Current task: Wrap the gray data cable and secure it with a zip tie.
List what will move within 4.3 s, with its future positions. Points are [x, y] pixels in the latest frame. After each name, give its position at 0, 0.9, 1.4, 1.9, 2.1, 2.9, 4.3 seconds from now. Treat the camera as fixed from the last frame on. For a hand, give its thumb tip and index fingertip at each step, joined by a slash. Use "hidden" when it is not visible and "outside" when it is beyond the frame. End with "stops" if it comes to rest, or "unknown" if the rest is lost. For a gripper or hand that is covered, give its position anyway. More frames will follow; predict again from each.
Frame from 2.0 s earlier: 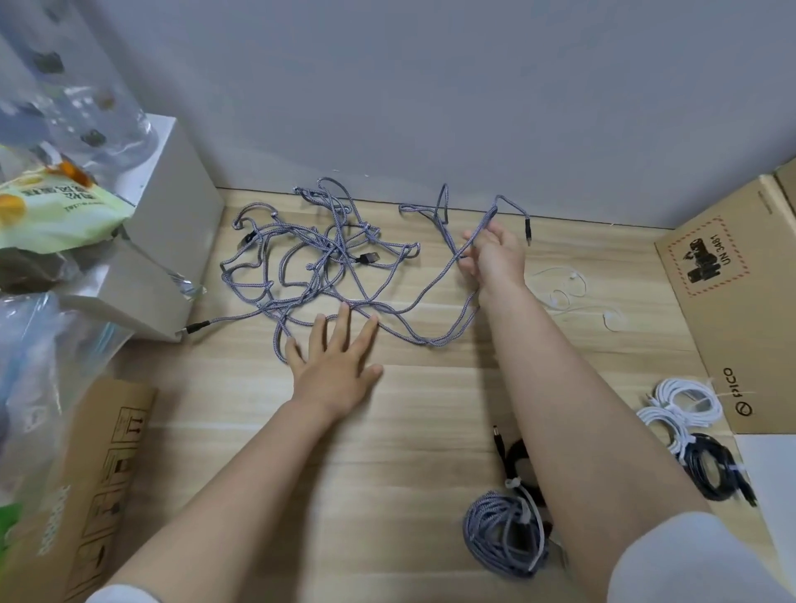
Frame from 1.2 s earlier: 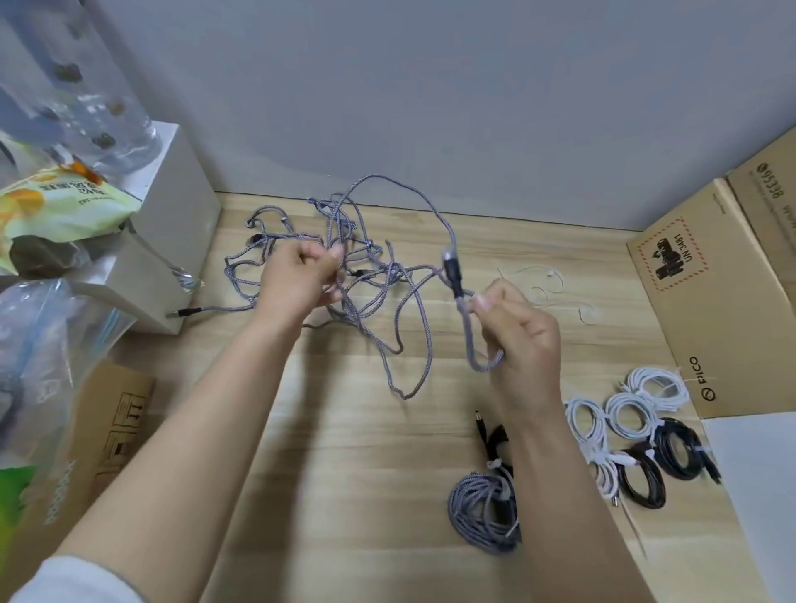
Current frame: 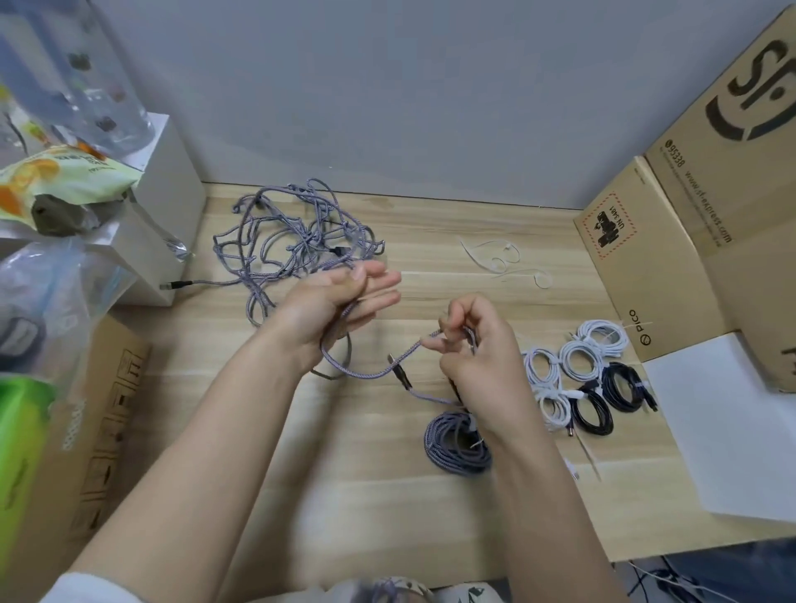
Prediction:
gray braided data cable: [361, 354] [371, 296] [369, 331] [373, 411] [387, 359] [478, 352] [508, 355]
gray braided data cable: [274, 249] [274, 249] [274, 249] [274, 249] [274, 249] [274, 249] [318, 286]
left hand: [367, 268]/[386, 267] [411, 274]/[442, 299] [325, 265]/[316, 282] [313, 248]/[346, 264] [375, 256]/[446, 281] [304, 258]/[309, 278] [261, 317]/[287, 369]
right hand: [452, 364]/[446, 331] [386, 304]/[382, 315] [388, 350]/[428, 401] [432, 288]/[447, 357] [368, 320]/[402, 324] [520, 312]/[541, 387] [526, 263]/[505, 295]

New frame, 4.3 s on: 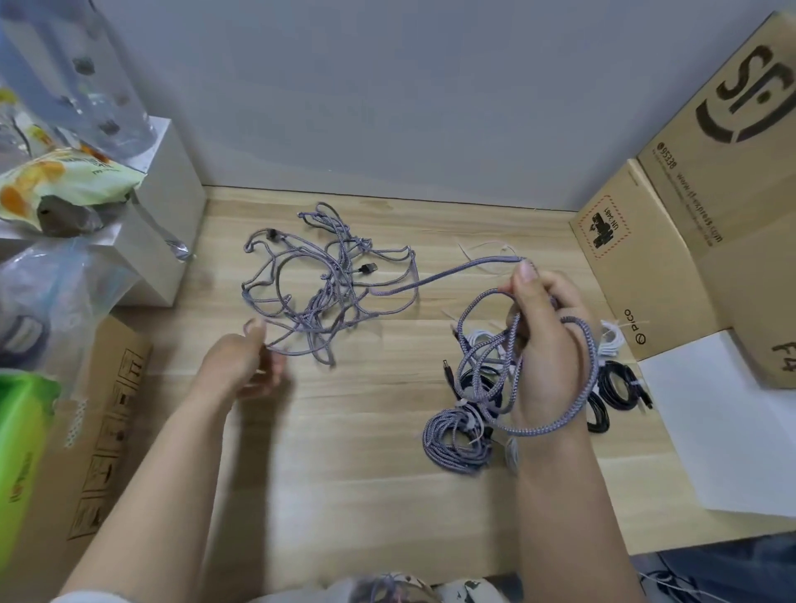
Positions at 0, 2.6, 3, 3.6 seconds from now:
gray braided data cable: [504, 348] [477, 330] [470, 336] [516, 383]
gray braided data cable: [317, 286] [307, 277] [313, 272] [306, 272]
left hand: [261, 317]/[287, 367] [353, 280]/[382, 340] [367, 300]/[385, 298] [342, 294]/[335, 291]

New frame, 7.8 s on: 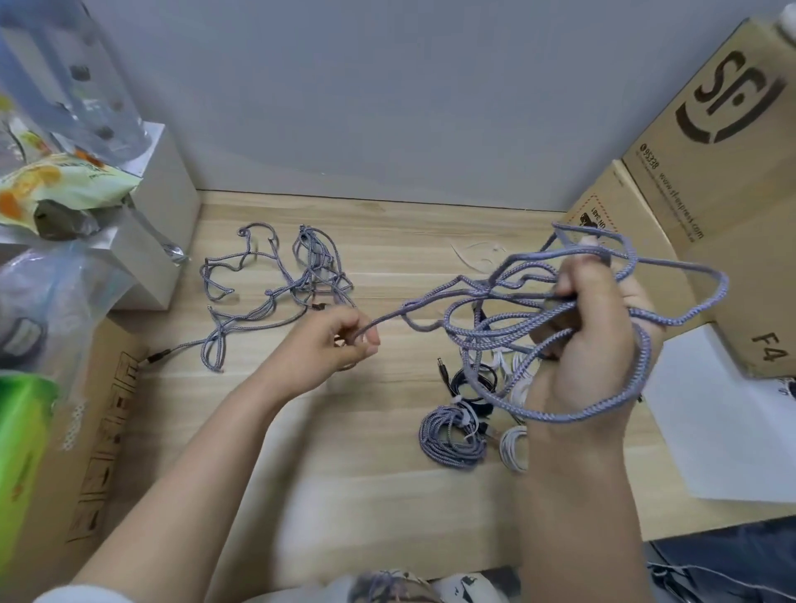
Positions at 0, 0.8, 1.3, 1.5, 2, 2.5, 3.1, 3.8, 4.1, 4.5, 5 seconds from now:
gray braided data cable: [541, 317] [436, 353] [464, 336] [476, 329] [579, 327] [410, 382] [372, 403] [327, 396] [346, 404] [359, 409] [360, 400]
left hand: [376, 345]/[375, 344] [403, 252]/[426, 278] unknown
right hand: [554, 244]/[550, 299] [390, 291]/[373, 306] unknown

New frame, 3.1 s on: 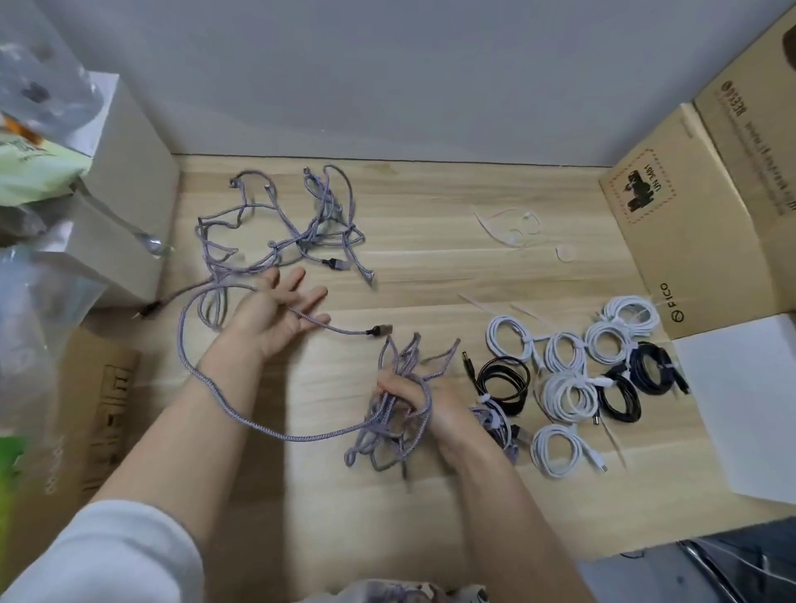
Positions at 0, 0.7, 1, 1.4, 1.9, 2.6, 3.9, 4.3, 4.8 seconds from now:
gray braided data cable: [392, 410] [343, 414] [367, 434] [388, 478] [392, 477] [402, 509] [411, 515] [453, 565] [423, 473]
left hand: [298, 298]/[282, 267] [356, 295]/[383, 300] [354, 297]/[373, 268] [443, 338]/[437, 320] [441, 355]/[451, 390] [405, 268]/[455, 230] [505, 305]/[486, 392] [531, 390]/[518, 476] [427, 272]/[481, 263]
right hand: [373, 375]/[373, 391] [344, 471]/[351, 392] [391, 463]/[386, 398] [463, 352]/[426, 353] [525, 326]/[565, 369] [422, 383]/[416, 444] [545, 410]/[583, 447] [599, 336]/[566, 391] [420, 399]/[413, 463]

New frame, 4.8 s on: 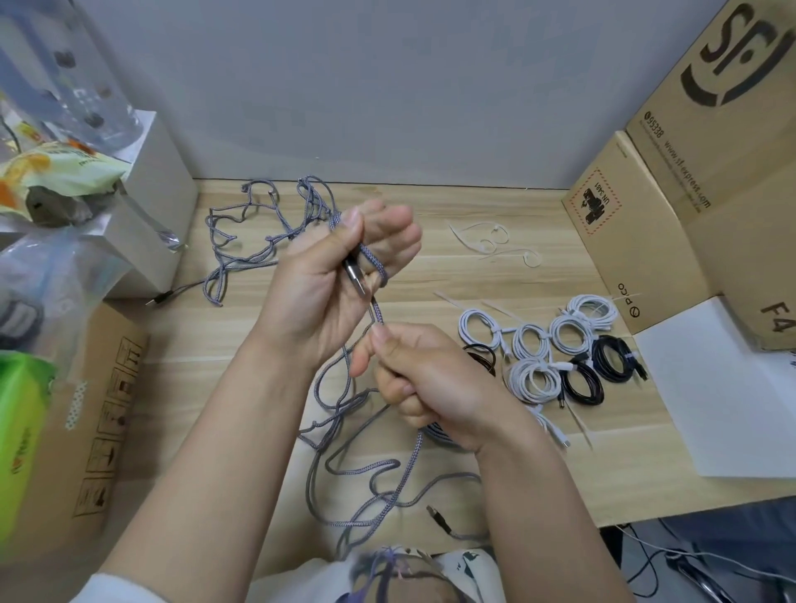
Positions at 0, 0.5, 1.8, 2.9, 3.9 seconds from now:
gray braided data cable: [367, 373] [357, 380] [356, 330] [360, 266] [365, 350]
left hand: [367, 217]/[405, 209] [390, 291]/[409, 312] [373, 241]/[407, 243] [328, 174]/[378, 174] [414, 281]/[402, 385]
right hand: [368, 323]/[359, 368] [402, 284]/[387, 336] [360, 343]/[347, 369] [405, 298]/[396, 350] [389, 328]/[407, 367]

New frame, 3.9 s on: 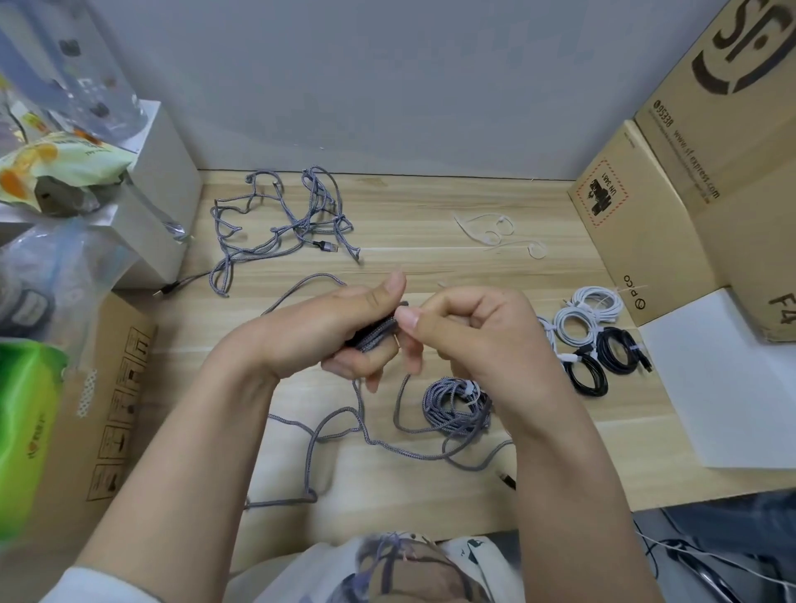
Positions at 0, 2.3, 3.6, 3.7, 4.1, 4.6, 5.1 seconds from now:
gray braided data cable: [373, 338] [351, 243] [365, 244] [368, 246] [379, 265] [388, 338] [369, 286]
left hand: [422, 270]/[410, 373] [333, 134]/[383, 146] [375, 231]/[446, 243] [366, 204]/[426, 190] [390, 218]/[417, 193] [422, 310]/[402, 353] [407, 325]/[397, 329]
right hand: [397, 317]/[416, 355] [415, 291]/[431, 348] [412, 293]/[400, 347] [402, 302]/[396, 352] [372, 367]/[386, 376] [413, 356]/[405, 364] [420, 346]/[427, 288]

